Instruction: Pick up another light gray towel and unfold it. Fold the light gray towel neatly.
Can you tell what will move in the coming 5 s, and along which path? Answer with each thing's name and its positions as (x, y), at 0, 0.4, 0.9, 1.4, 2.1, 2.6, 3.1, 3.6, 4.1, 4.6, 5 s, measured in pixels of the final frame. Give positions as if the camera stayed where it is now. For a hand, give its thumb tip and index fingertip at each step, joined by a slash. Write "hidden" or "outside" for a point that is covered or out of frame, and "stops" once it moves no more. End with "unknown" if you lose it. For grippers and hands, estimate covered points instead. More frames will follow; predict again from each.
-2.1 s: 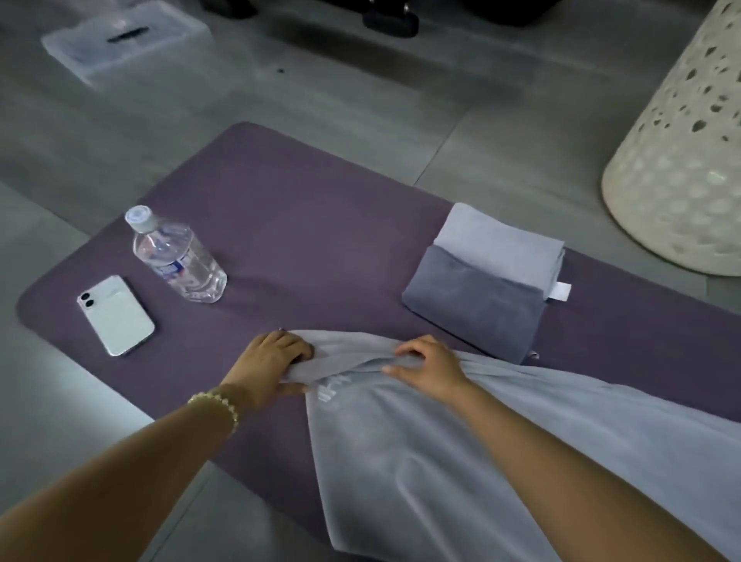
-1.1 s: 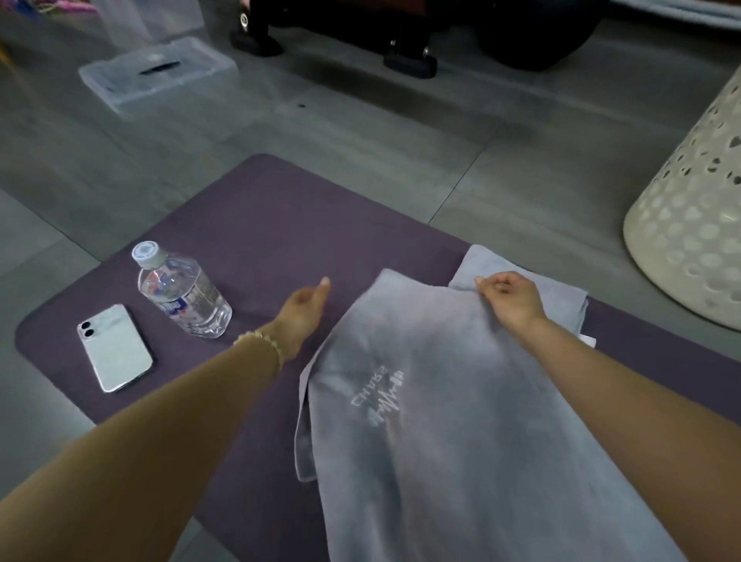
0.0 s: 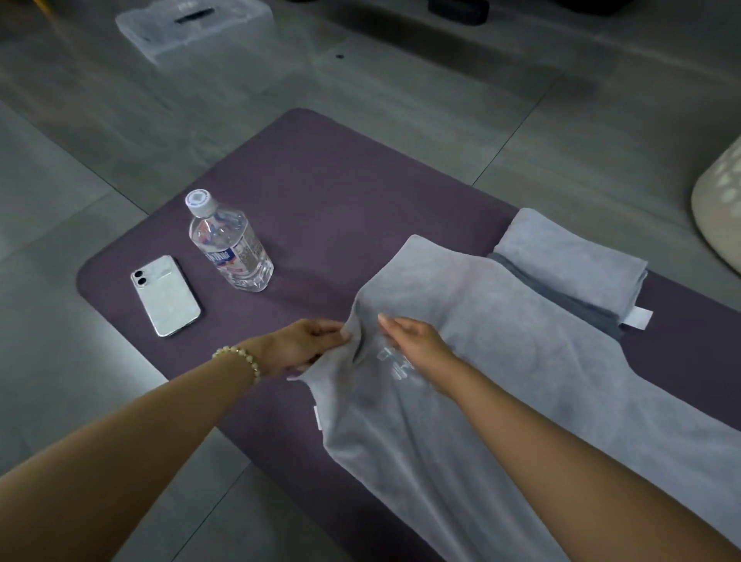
light gray towel: (498, 394) (558, 419) outside outside outside outside outside outside hidden hidden hidden
left hand: (357, 332)/(361, 341) (396, 292)/(401, 318) (671, 394)/(608, 384) outside outside outside outside outside unknown
right hand: (377, 317)/(372, 331) (431, 321)/(416, 334) outside/(690, 451) outside outside outside outside outside unknown

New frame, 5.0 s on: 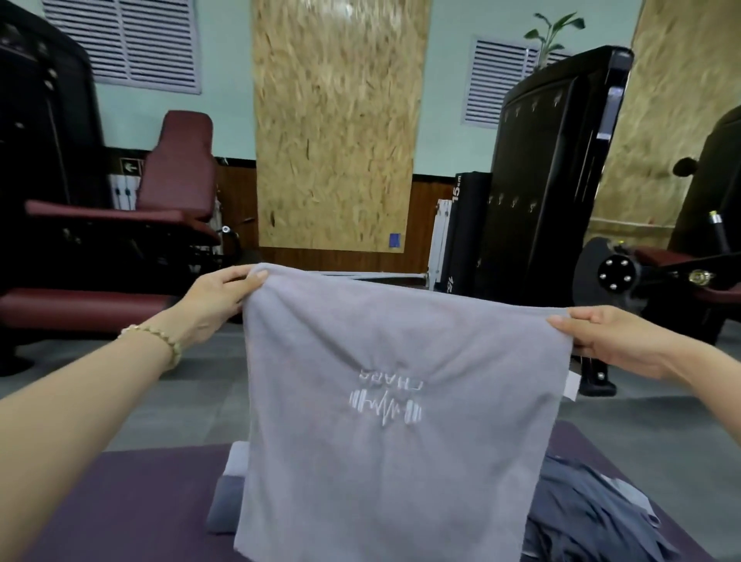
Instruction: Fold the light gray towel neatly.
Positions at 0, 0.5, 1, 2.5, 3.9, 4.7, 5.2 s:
light gray towel: (394, 423) (384, 425) (373, 426) (386, 520) (383, 536) (384, 539) (386, 526)
left hand: (267, 272)/(272, 271) (272, 281)/(278, 287) (255, 284)/(260, 290) (312, 528)/(311, 535) (330, 454)/(325, 461) (332, 455)/(325, 460) (359, 513)/(349, 529)
right hand: (546, 323)/(527, 327) (516, 326)/(496, 343) (499, 364)/(477, 365) (460, 551)/outside (449, 469)/(453, 475) (451, 471)/(459, 472) (425, 539)/(434, 559)

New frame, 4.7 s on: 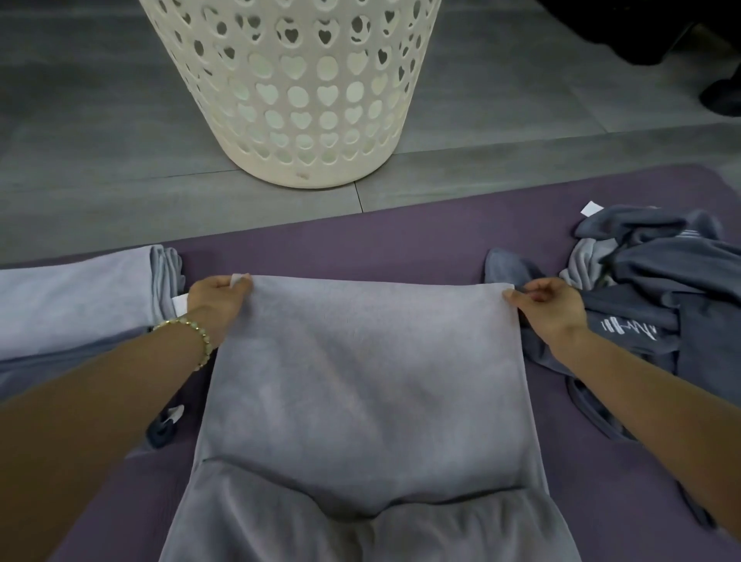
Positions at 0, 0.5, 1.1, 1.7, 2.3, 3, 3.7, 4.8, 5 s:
light gray towel: (370, 423) (377, 454) (377, 450) (382, 448) (382, 524) (381, 478) (384, 473) (384, 489) (384, 489)
left hand: (251, 274)/(243, 279) (303, 463)/(291, 447) (254, 443)/(252, 412) (214, 483)/(222, 494) (224, 461)/(230, 465) (229, 368)/(233, 390) (239, 470)/(236, 490) (337, 485)/(335, 434) (321, 455)/(311, 397)
right hand: (508, 289)/(522, 290) (480, 502)/(484, 493) (527, 466)/(516, 427) (544, 496)/(541, 497) (519, 458)/(512, 464) (518, 368)/(526, 387) (521, 468)/(522, 478) (367, 485)/(370, 422) (451, 460)/(452, 403)

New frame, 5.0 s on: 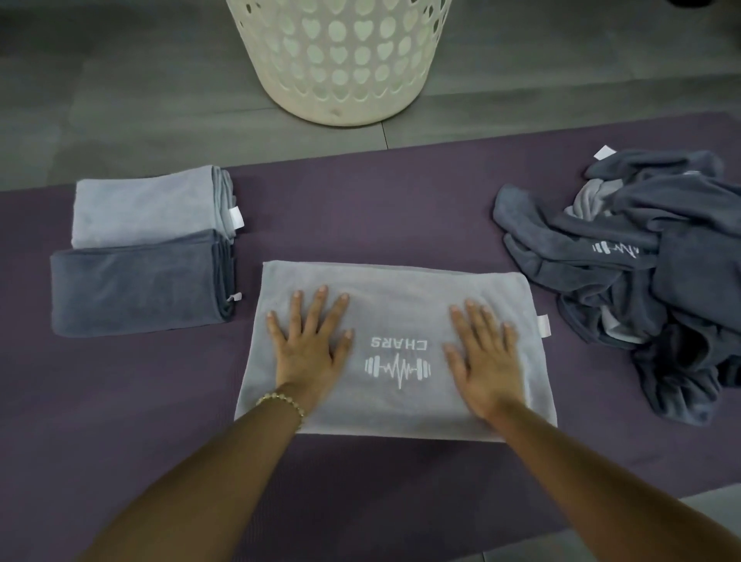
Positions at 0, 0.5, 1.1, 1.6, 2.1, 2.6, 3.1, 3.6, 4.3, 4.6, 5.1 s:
light gray towel: (396, 351) (396, 351) (396, 351) (396, 351) (396, 351) (396, 354) (409, 354) (434, 353) (466, 352) (474, 354) (476, 357)
left hand: (348, 331)/(341, 292) (375, 311)/(370, 277) (352, 366)/(348, 331) (306, 367)/(288, 328) (277, 324)/(256, 322) (268, 312)/(275, 328) (260, 285)/(307, 294) (350, 270)/(366, 250) (438, 318)/(431, 275) (449, 329)/(431, 282) (454, 333)/(445, 288)
right hand: (451, 344)/(456, 305) (402, 311)/(410, 271) (390, 356)/(394, 317) (482, 393)/(488, 352) (356, 362)/(354, 318) (292, 351)/(296, 317) (303, 311)/(313, 293) (392, 304)/(384, 292) (495, 280)/(493, 266) (511, 300)/(516, 311) (521, 345)/(530, 365)

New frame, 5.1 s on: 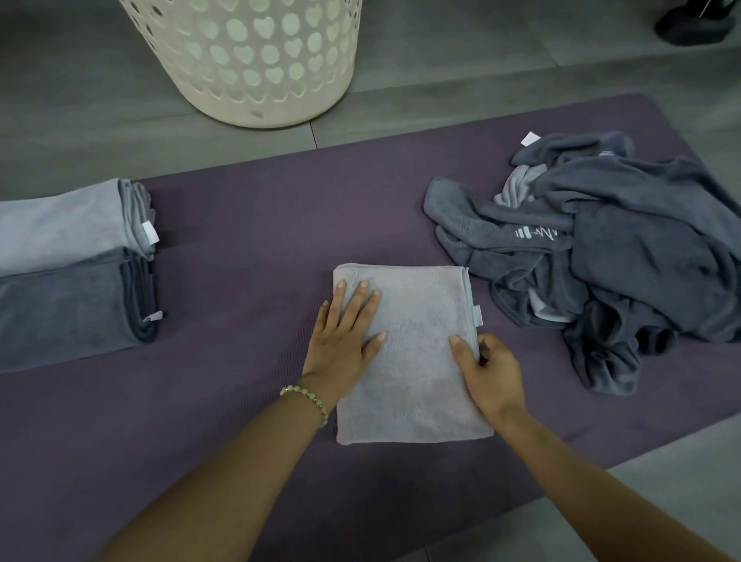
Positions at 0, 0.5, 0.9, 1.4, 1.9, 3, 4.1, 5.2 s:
light gray towel: (408, 353) (406, 352) (406, 352) (413, 353) (388, 332) (359, 357) (351, 354) (343, 338)
left hand: (383, 332)/(374, 287) (391, 350)/(376, 309) (389, 381)/(374, 334) (374, 322)/(369, 331) (337, 280)/(348, 298) (302, 319)/(308, 322) (329, 328)/(313, 296) (287, 314)/(298, 329)
right hand: (452, 337)/(463, 355) (432, 326)/(445, 300) (452, 363)/(471, 320) (436, 327)/(447, 333) (439, 305)/(423, 309) (392, 338)/(395, 317) (358, 331)/(374, 290) (382, 325)/(382, 333)

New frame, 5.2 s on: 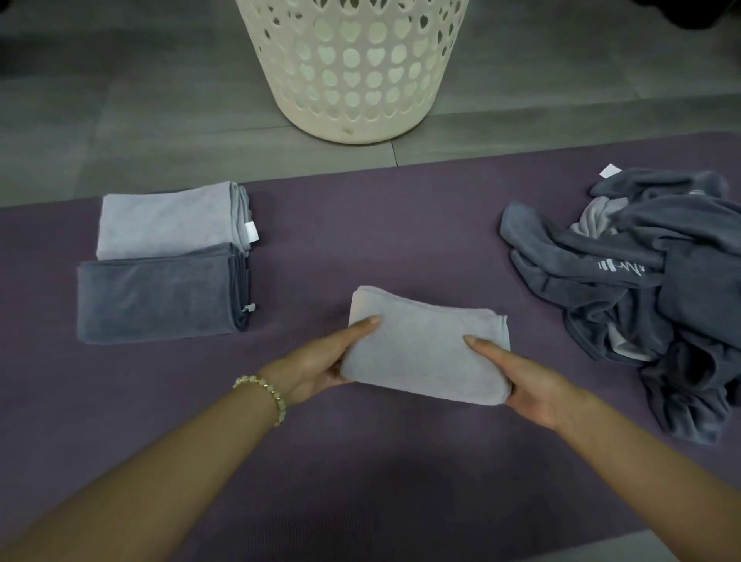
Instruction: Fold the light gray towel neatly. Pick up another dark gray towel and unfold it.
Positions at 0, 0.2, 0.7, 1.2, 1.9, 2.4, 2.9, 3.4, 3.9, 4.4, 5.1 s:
light gray towel: (426, 348) (364, 304) (126, 182) (156, 210) (149, 207) stops
dark gray towel: (700, 278) (700, 278) (700, 278) (700, 278) (700, 278) (700, 278) (700, 278) outside outside hidden (232, 461)
left hand: (380, 319)/(381, 334) (305, 279)/(316, 294) (61, 192)/(89, 218) (105, 216)/(118, 236) (88, 170)/(56, 163) (520, 132)/(490, 75) (692, 297)/(659, 254) (730, 265)/(710, 283) outside unknown
right hand: (465, 340)/(459, 348) (410, 297)/(402, 301) (175, 171)/(198, 172) (201, 205)/(219, 211) (263, 175)/(305, 159) (669, 179)/(705, 112) outside outside outside unknown

